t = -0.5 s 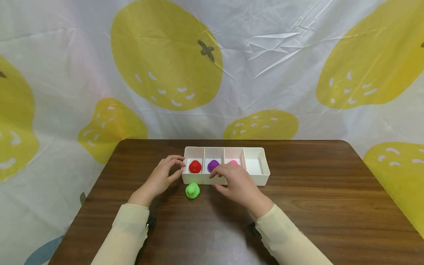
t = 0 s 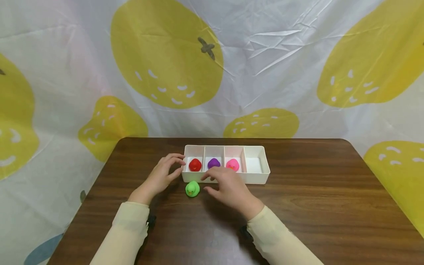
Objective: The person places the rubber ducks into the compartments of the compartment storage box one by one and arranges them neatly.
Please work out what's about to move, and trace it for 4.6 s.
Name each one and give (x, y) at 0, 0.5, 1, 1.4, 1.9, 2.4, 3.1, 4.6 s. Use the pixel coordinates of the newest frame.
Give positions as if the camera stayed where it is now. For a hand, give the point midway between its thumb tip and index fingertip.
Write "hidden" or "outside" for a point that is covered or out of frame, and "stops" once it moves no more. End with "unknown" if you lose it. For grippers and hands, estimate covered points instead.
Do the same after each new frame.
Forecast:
green rubber duck: (193, 189) (193, 189) (192, 189) (193, 190) (193, 190) (196, 191) (202, 187) (222, 173)
right hand: (206, 181) (200, 184) (195, 187) (194, 186) (193, 187) (197, 187) (202, 184) (222, 170)

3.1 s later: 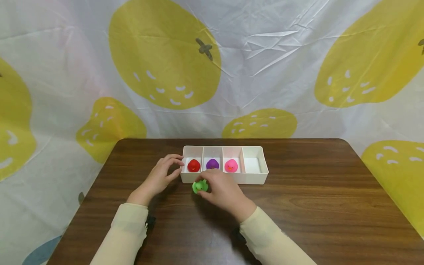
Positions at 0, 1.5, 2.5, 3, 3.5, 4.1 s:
green rubber duck: (200, 187) (221, 173) (240, 166) (249, 163) stops
right hand: (201, 184) (220, 170) (239, 164) (247, 160) stops

